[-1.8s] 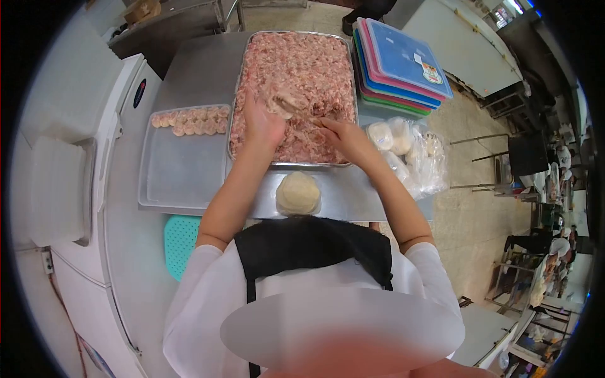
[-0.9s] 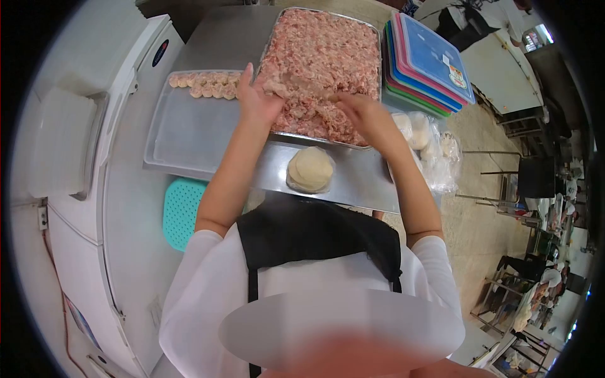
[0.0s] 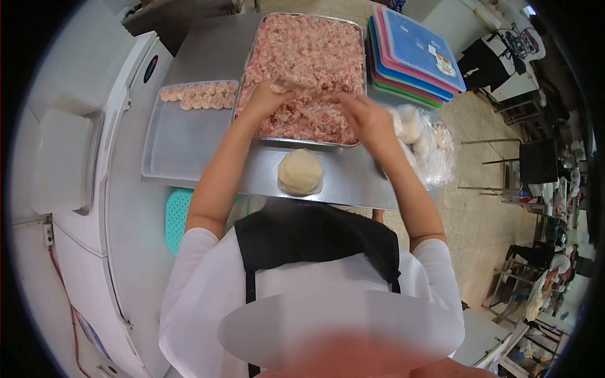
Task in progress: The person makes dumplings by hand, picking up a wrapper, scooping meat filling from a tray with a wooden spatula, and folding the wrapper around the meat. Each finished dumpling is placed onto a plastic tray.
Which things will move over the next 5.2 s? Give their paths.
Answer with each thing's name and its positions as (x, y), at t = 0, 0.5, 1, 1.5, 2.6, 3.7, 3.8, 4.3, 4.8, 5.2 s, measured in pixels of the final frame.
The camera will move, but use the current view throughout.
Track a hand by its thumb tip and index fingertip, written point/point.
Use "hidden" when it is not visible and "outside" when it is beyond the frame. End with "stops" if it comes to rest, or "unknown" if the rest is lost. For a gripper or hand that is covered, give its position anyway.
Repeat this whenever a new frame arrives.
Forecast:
wooden spatula: (312, 92) (326, 106) (320, 102) (330, 105) (332, 98) (357, 84) (351, 90) (349, 114) (344, 107) (338, 117)
dumpling wrapper with meat filling: (282, 87) (288, 94) (279, 95) (286, 102) (206, 101) (229, 101) stops
dumpling wrapper with meat filling: hidden hidden hidden hidden hidden hidden (298, 167) (297, 171) (290, 108) (260, 92)
left hand: (296, 96)/(290, 85) (301, 108)/(298, 85) (297, 113)/(288, 96) (306, 114)/(301, 99) (214, 109)/(208, 97) (268, 145)/(274, 131) (294, 171)/(304, 158) (304, 167)/(308, 164) (283, 99)/(292, 95) (231, 85)/(257, 76)
right hand: (340, 112)/(335, 101) (352, 116)/(346, 107) (347, 111)/(343, 105) (358, 119)/(355, 111) (348, 111)/(345, 105) (381, 87)/(387, 91) (374, 95)/(377, 98) (363, 123)/(366, 126) (353, 117)/(354, 119) (362, 126)/(362, 126)

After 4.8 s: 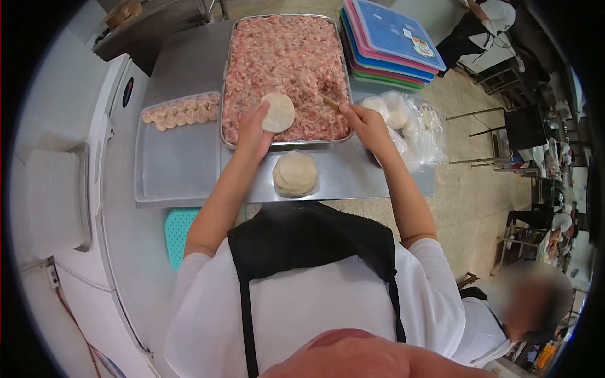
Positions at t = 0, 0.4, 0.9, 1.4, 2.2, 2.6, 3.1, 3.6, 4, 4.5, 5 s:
wooden spatula: (331, 103) (326, 114) (321, 131) (328, 120) (344, 122) (336, 130) (335, 127) (293, 136) (267, 139) (330, 159) (340, 160)
dumpling wrapper with meat filling: (277, 112) (244, 100) (273, 141) (281, 110) (308, 114) (311, 126) (275, 119) (265, 124) (229, 129) (147, 134) (155, 122)
left hand: (268, 104)/(276, 98) (213, 97)/(238, 84) (243, 128)/(261, 118) (254, 90)/(275, 78) (318, 119)/(307, 83) (321, 136)/(319, 115) (292, 134)/(286, 99) (277, 135)/(273, 115) (242, 138)/(237, 116) (153, 134)/(142, 123) (159, 124)/(147, 107)
right hand: (341, 112)/(342, 114) (351, 119)/(351, 119) (339, 137)/(343, 147) (355, 129)/(356, 125) (370, 132)/(361, 126) (362, 141)/(356, 131) (355, 142)/(355, 135) (327, 153)/(329, 142) (298, 160)/(299, 148) (335, 184)/(329, 177) (339, 193)/(335, 184)

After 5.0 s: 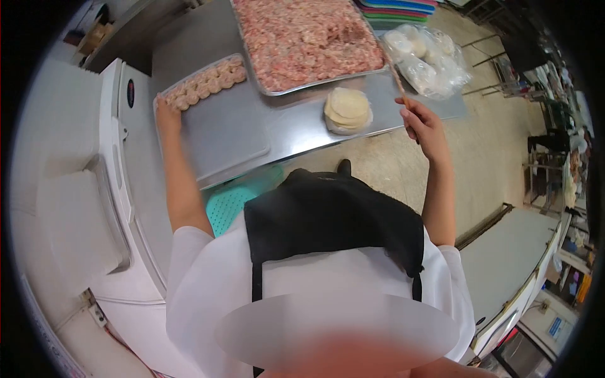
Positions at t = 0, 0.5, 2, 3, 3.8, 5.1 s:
wooden spatula: (396, 77) (388, 47) (360, 57) (361, 50) (351, 33) (371, 54)
dumpling wrapper with meat filling: hidden (358, 104) (357, 98) (312, 42) (301, 33) (350, 50)
left hand: (177, 108)/(158, 95) (323, 98)/(322, 76) (350, 100)/(346, 95) (276, 27)/(299, 19) (277, 15)/(292, 14) (363, 62)/(353, 47)
right hand: (405, 107)/(396, 102) (408, 56)/(412, 63) (374, 59)/(376, 61) (385, 59)/(380, 52) (384, 45)/(375, 39) (404, 57)/(394, 52)

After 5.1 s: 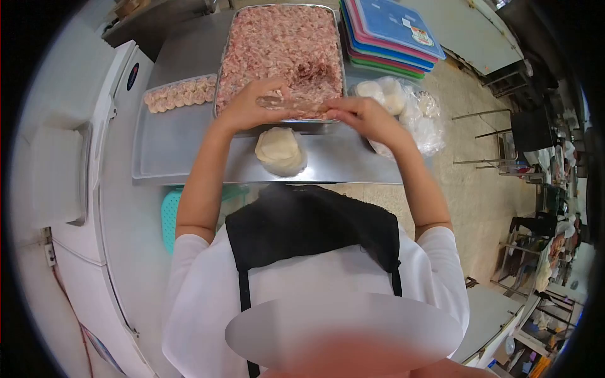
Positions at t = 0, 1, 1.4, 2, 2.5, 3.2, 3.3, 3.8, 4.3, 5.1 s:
wooden spatula: (299, 106) (266, 105) (272, 101) (259, 124) (274, 109) (321, 89) (327, 88) (326, 83) (309, 91) (310, 97)
dumpling wrapper with meat filling: (271, 100) (235, 109) (163, 119) (148, 109) stops
left hand: (290, 112)/(285, 96) (247, 124)/(240, 97) (166, 127)/(160, 114) (148, 112)/(145, 100) (152, 107)/(148, 93) (282, 153)/(283, 144) (280, 152)/(281, 145) (280, 147)/(278, 141) (275, 141)/(277, 134) (280, 152)/(284, 141)
right hand: (333, 113)/(329, 106) (305, 112)/(303, 101) (286, 114)/(289, 106) (277, 126)/(281, 121) (302, 113)/(310, 115) (342, 95)/(344, 98) (351, 87)/(353, 89) (351, 84)/(353, 86) (322, 97)/(326, 101) (323, 103)/(327, 108)

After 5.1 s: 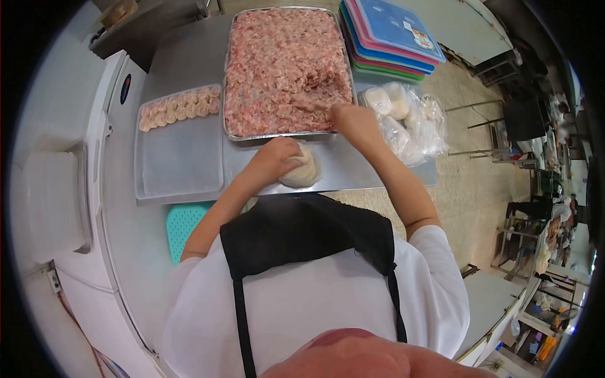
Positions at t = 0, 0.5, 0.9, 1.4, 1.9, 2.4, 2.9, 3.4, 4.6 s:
wooden spatula: (323, 108) (316, 109) (319, 113) (315, 122) (309, 103) (307, 109) (300, 104) (318, 115) (287, 112)
dumpling wrapper with meat filling: (299, 161) (287, 133) (305, 138) (266, 119) (284, 107) (263, 99) (270, 94) (296, 108) (255, 106)
left hand: (298, 166)/(302, 154) (278, 124)/(287, 124) (296, 130)/(302, 125) (256, 111)/(261, 111) (272, 94)/(277, 89) (234, 86)/(259, 76) (243, 71)/(264, 64) (318, 126)/(313, 101) (272, 119)/(262, 90)
right hand: (337, 115)/(341, 118) (327, 117)/(318, 131) (311, 129)/(311, 133) (312, 137)/(316, 145) (321, 107)/(306, 116) (334, 120)/(331, 113) (335, 114)/(330, 103) (357, 126)/(349, 120) (331, 122)/(329, 112)

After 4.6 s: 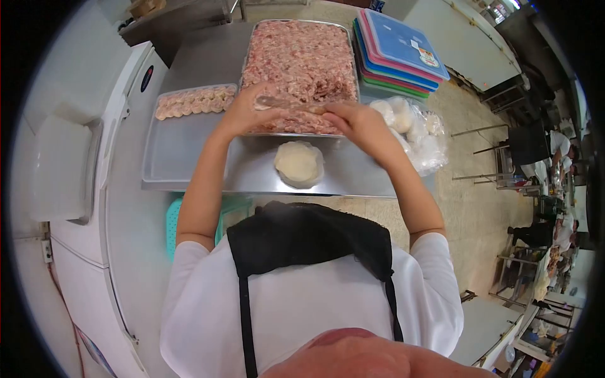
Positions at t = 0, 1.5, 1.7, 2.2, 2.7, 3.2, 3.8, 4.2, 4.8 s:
wooden spatula: (293, 106) (351, 108) (349, 76) (326, 102) (338, 107) (335, 110) (328, 107) (311, 99) (322, 81)
dumpling wrapper with meat filling: (266, 102) (227, 114) (225, 111) (226, 116) stops
dumpling wrapper with meat filling: hidden (297, 162) (297, 162) (304, 162) (292, 148) (257, 124) (290, 109) (271, 94) (274, 80)
left hand: (279, 114)/(273, 88) (223, 126)/(225, 101) (226, 126)/(227, 104) (304, 165)/(304, 154) (282, 137)/(287, 132) (252, 116)/(255, 108) (275, 96)/(287, 93) (240, 75)/(267, 67) (260, 76)/(278, 69)
right hand: (332, 117)/(331, 110) (356, 115)/(360, 114) (371, 81)/(379, 86) (340, 108)/(343, 109) (354, 105)/(355, 107) (336, 112)/(344, 116) (335, 109)/(334, 122) (333, 115)/(327, 106) (342, 100)/(338, 95)

